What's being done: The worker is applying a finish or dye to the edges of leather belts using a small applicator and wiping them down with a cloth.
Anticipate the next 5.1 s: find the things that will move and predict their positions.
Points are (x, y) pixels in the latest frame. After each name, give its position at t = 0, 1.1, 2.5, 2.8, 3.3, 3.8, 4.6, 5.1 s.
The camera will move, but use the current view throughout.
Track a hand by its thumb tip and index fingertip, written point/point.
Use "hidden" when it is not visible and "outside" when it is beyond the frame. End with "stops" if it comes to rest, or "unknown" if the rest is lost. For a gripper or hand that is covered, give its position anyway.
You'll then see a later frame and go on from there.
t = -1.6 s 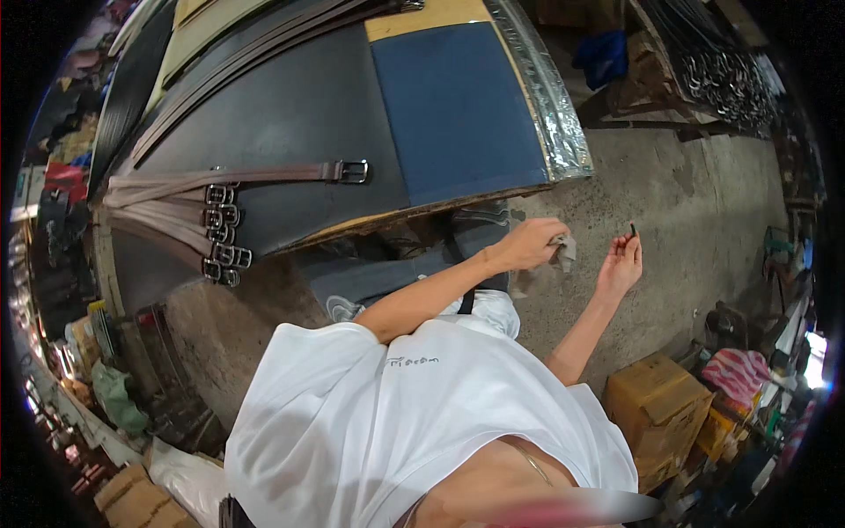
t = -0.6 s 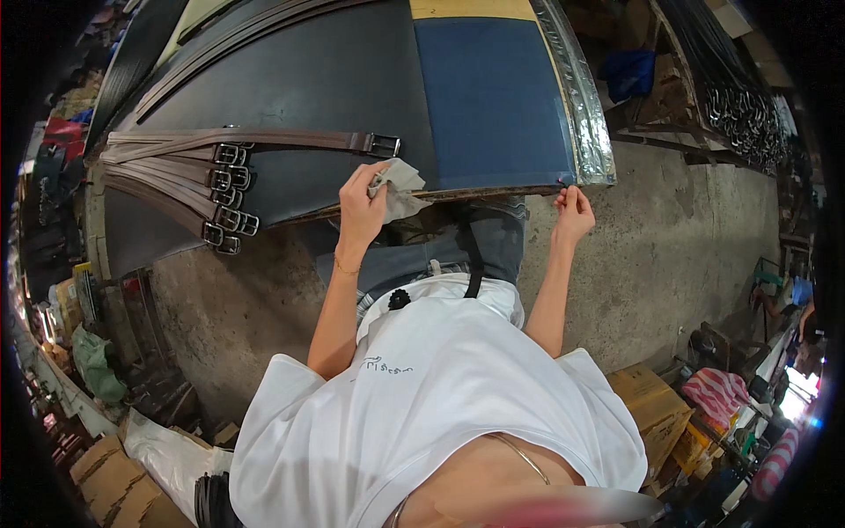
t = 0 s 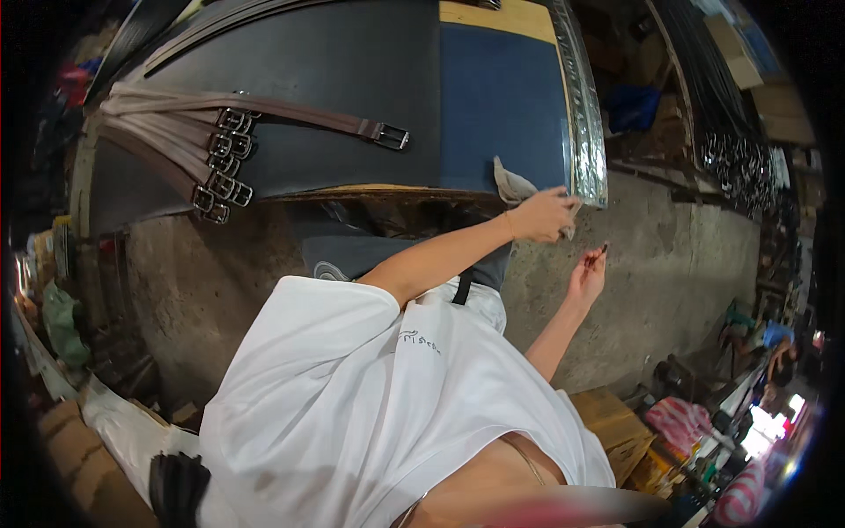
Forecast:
grey wiping cloth: (518, 189) (265, 130) (438, 92) stops
small applicator stick: (603, 249) (551, 165) (442, 80) (461, 67) (510, 48) hidden hidden hidden
brown leather belt: (257, 104) (257, 104) (266, 87) (276, 85) (321, 65) (318, 54) outside outside
left hand: (558, 228)/(575, 218) (262, 131)/(262, 122) (398, 71)/(380, 84) (372, 61)/(362, 70) (329, 52)/(330, 54) (248, 43)/(252, 44) (142, 27)/(144, 32) (299, 11)/(285, 0)
right hand: (606, 256)/(603, 247) (553, 169)/(546, 162) (453, 76)/(441, 80) (472, 66)/(460, 68) (517, 46)/(507, 48) (534, 37)/(525, 40) (621, 31)/(614, 29) outside

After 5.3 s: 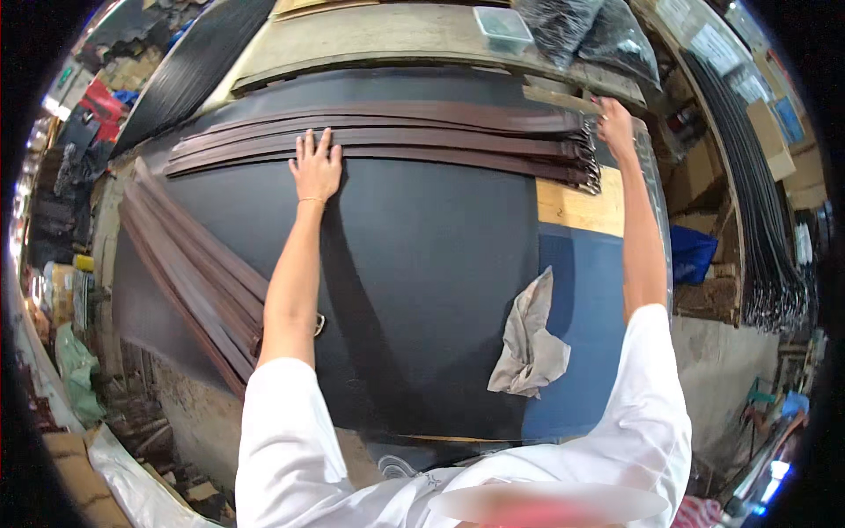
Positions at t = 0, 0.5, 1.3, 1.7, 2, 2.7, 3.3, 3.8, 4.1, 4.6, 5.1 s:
small applicator stick: hidden hidden (456, 193) (465, 178) (471, 182) (467, 180) (461, 181) (468, 182) (459, 185) (456, 182) (471, 177)
brown leather belt: (389, 112) (377, 112) (377, 112) (377, 112) (380, 111) (376, 111) (376, 112) (370, 109) (361, 114) (412, 109) (412, 109)
left hand: (339, 147)/(327, 127) (342, 149)/(330, 131) (338, 146)/(328, 132) (353, 134)/(353, 117) (348, 100)/(335, 101) (335, 97)/(318, 98) (320, 102)/(311, 105) (287, 117)/(283, 111) (276, 118)/(269, 115) (298, 117)/(276, 122) (432, 163)/(424, 133)
right hand: (604, 99)/(595, 103) (593, 107)/(592, 108) (466, 184)/(452, 186) (476, 176)/(462, 178) (484, 177)/(470, 179) (478, 175)/(464, 177) (474, 177)/(461, 180) (476, 179)/(464, 183) (469, 182)/(458, 186) (467, 181)/(457, 183) (481, 179)/(470, 177)

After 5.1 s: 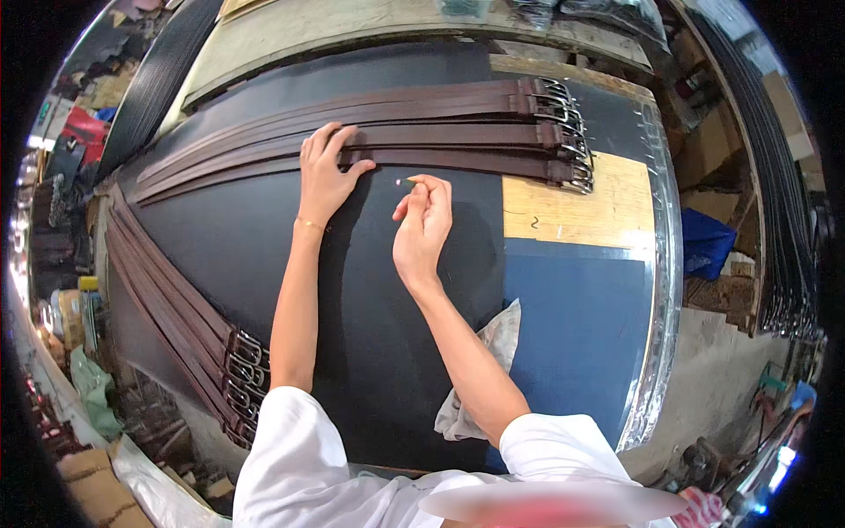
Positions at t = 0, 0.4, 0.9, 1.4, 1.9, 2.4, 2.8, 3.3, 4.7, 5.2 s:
small applicator stick: (405, 183) (402, 178) (406, 155) (414, 321) (488, 314) (483, 312) (423, 373) (342, 429) (354, 436) (355, 441)
brown leather belt: (165, 337) (165, 337) (165, 337) (167, 358) (163, 402) (272, 439) (279, 430) (298, 419) (312, 429) (313, 430)
left hand: (369, 166)/(353, 133) (366, 158)/(341, 127) (331, 429)/(319, 426) (248, 426)/(228, 422) (241, 443)/(235, 440) (397, 465)/(390, 465) (358, 451)/(352, 443) (367, 453)/(359, 450) (374, 450)/(374, 450) (366, 449)/(366, 448)
right hand: (418, 185)/(405, 184) (417, 174)/(405, 173) (409, 147)/(403, 142) (415, 323)/(410, 321) (492, 319)/(485, 317) (494, 318)/(485, 306) (428, 377)/(416, 363) (340, 424)/(335, 421) (353, 429)/(346, 432) (355, 432)/(347, 433)

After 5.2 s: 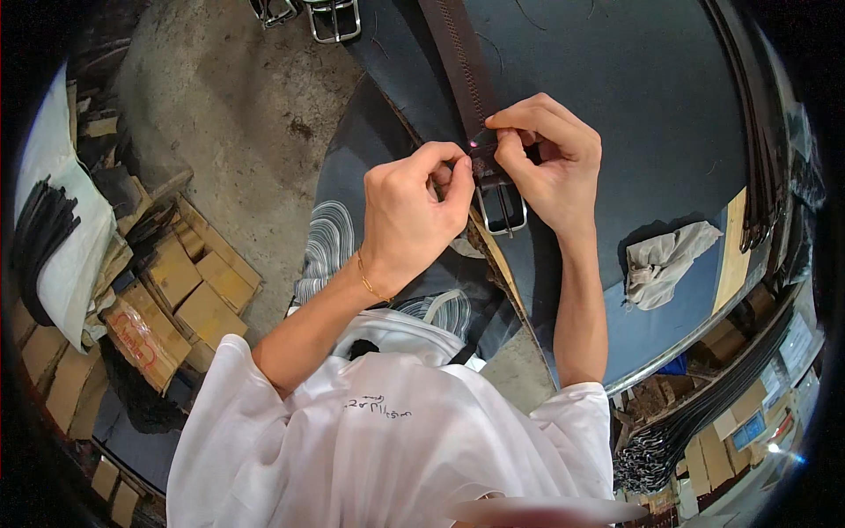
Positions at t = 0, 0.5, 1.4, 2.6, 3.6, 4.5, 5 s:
small applicator stick: (483, 140) (484, 146) (521, 134) (519, 129) (567, 180) (495, 180) (544, 199)
brown leather belt: (461, 59) (459, 63) (461, 59) (454, 44) (454, 36) (456, 46) (446, 23)
left hand: (464, 163)/(461, 162) (467, 168)/(465, 159) (462, 201)/(500, 170) (464, 186)/(498, 162) (467, 178)/(474, 170) (467, 181)/(464, 173) (470, 135)/(500, 122)
right hand: (506, 131)/(495, 120) (504, 138)/(490, 126) (542, 127)/(532, 119) (541, 124)/(529, 115) (581, 185)/(577, 164) (510, 186)/(514, 181) (556, 208)/(555, 201)

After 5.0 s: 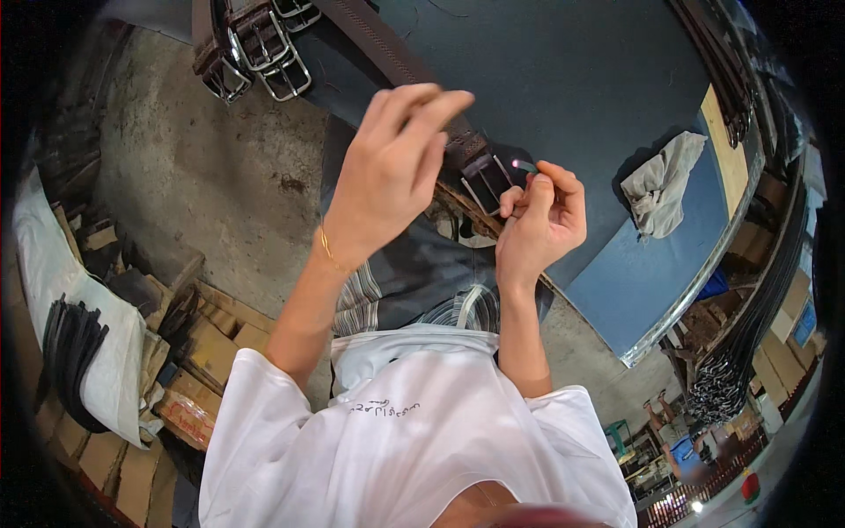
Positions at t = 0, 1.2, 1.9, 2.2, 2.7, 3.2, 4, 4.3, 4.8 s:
grey wiping cloth: (660, 185) (660, 185) (672, 185) (579, 147) (457, 108) (513, 91) (523, 82) (532, 89) (630, 325)
small applicator stick: (524, 166) (489, 155) (623, 254) (629, 283) (616, 264) (599, 311) (597, 312) (603, 319) (634, 375)
brown leather belt: (376, 46) (378, 28) (354, 28) (354, 28) (325, 12) (391, 6) outside outside (361, 5)
left hand: (436, 134)/(456, 113) (465, 146)/(470, 138) (646, 189)/(673, 169) (558, 168)/(582, 150) (443, 148)/(445, 127) (484, 126)/(495, 79) (504, 111)/(509, 71) (509, 108)/(513, 77) (593, 344)/(609, 339)
right hand: (538, 170)/(535, 164) (502, 159)/(506, 156) (625, 271)/(627, 256) (625, 297)/(630, 285) (611, 278)/(619, 270) (595, 322)/(601, 322) (592, 326)/(598, 322) (603, 330)/(602, 330) (627, 383)/(627, 384)

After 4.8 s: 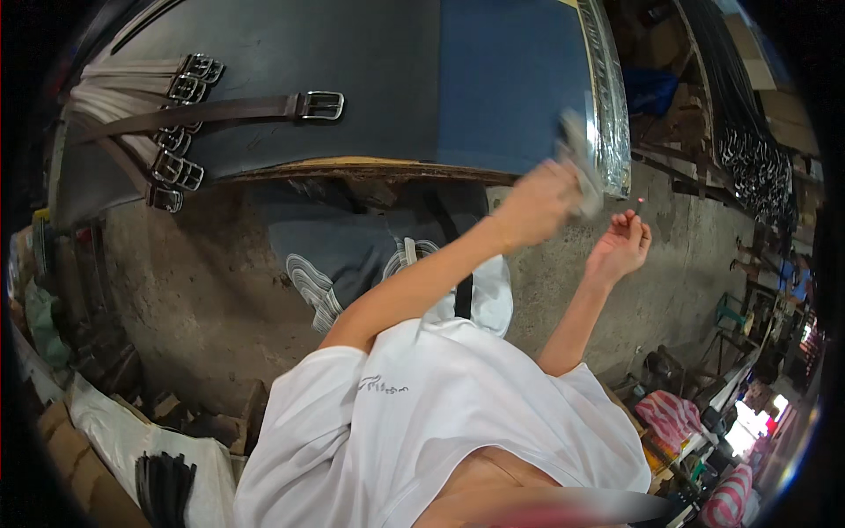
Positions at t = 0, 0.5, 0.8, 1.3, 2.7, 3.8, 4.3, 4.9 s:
grey wiping cloth: (578, 161) (325, 85) (317, 95) (468, 94) stops
small applicator stick: (638, 207) (616, 174) (603, 146) (579, 139) (354, 94) (345, 110) (358, 99) (369, 106)
brown leather belt: (205, 114) (188, 112) (186, 114) (186, 110) (234, 110) (239, 116) stops
left hand: (561, 205)/(570, 189) (322, 102)/(300, 82) (350, 113)/(334, 107) (272, 118)/(280, 89) (341, 126)/(339, 118) (345, 133)/(343, 123) (338, 132)/(338, 119) (346, 140)/(345, 128)
right hand: (638, 220)/(640, 220) (627, 187)/(627, 172) (606, 159)/(604, 143) (584, 148)/(580, 133) (364, 87)/(359, 86) (355, 105)/(349, 100) (366, 99)/(360, 95) (378, 104)/(373, 100)

